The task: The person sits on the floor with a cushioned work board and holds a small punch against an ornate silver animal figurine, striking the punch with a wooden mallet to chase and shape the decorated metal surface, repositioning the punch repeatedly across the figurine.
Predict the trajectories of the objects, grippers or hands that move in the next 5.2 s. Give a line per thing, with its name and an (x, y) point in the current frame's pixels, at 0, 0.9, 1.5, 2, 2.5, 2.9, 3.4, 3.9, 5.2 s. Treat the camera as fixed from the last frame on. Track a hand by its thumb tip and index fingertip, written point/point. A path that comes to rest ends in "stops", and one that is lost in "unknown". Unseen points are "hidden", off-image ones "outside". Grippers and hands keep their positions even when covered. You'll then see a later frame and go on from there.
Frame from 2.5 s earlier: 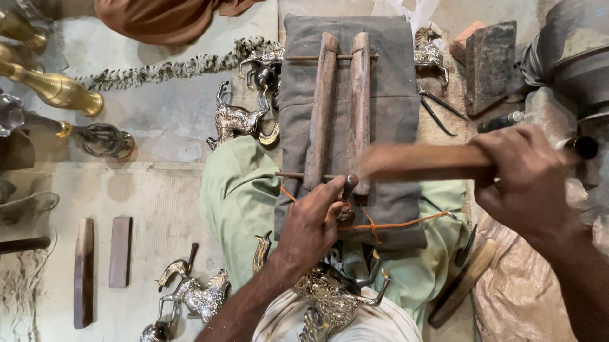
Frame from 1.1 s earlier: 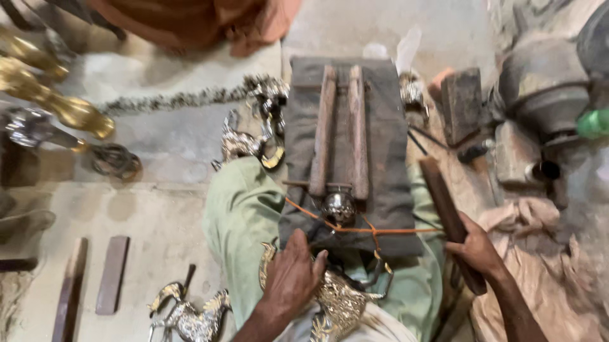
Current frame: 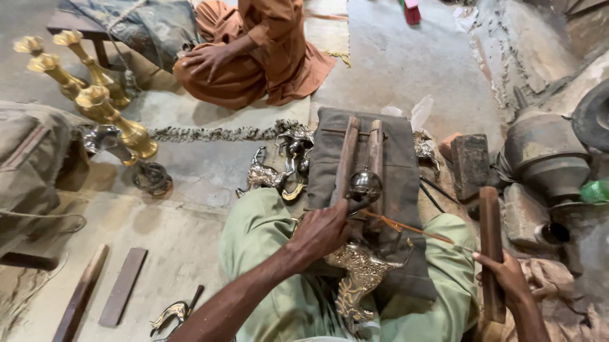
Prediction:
wooden mallet stick: (492, 255) (428, 189) (436, 196) (420, 167) (432, 154) (419, 133) (448, 130) (451, 143) (460, 176)
small metal punch: (356, 206) (326, 182) (361, 167) (360, 177) (361, 175) (359, 171) (362, 171) (363, 169) (364, 175)
left hand: (346, 220)/(338, 215) (337, 197)/(334, 185) (364, 182)/(360, 155) (356, 183)/(358, 158) (361, 183)/(358, 156) (355, 181)/(358, 156) (357, 182)/(360, 155) stops
right hand: (471, 248)/(476, 248) (414, 229)/(429, 199) (446, 219)/(453, 192) (443, 177)/(439, 157) (440, 163)/(439, 150) (446, 161)/(437, 142) (451, 158)/(453, 135) (472, 160)/(473, 148) (480, 191)/(486, 175)

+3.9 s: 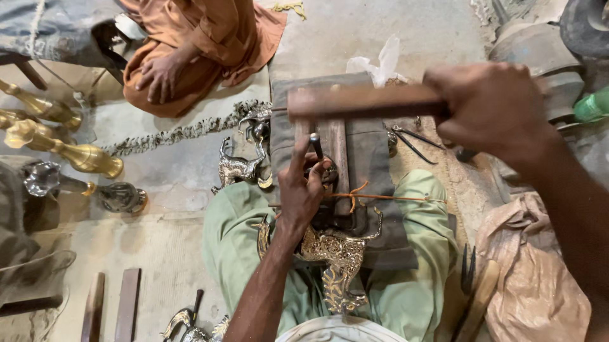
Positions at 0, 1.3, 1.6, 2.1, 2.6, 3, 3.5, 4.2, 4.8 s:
wooden mallet stick: (404, 101) (422, 135) (423, 126) (382, 94) (394, 87) (381, 79) (380, 78) (394, 99) (406, 116)
small metal punch: (318, 149) (321, 155) (297, 151) (304, 153) (305, 150) (306, 152) (306, 150) (309, 150) (313, 153)
left hand: (315, 164)/(310, 132) (315, 166)/(314, 134) (312, 160)/(288, 135) (314, 163)/(293, 139) (317, 161)/(295, 140) (316, 162)/(294, 139) (318, 161)/(296, 139) (319, 162)/(296, 136) (318, 166)/(305, 139)
right hand: (429, 117)/(430, 101) (445, 148)/(450, 129) (451, 140)/(457, 120) (422, 103)/(407, 82) (409, 85)/(404, 72) (413, 95)/(409, 84) (410, 94)/(410, 82) (427, 107)/(426, 86) (437, 132)/(427, 102)

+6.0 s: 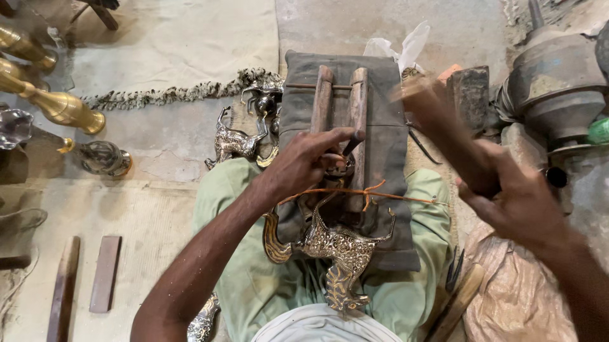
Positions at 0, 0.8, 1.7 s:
wooden mallet stick: (460, 147) (470, 132) (449, 147)
right hand: (459, 186)/(477, 142) (473, 182)/(477, 134) (468, 175)/(481, 136)

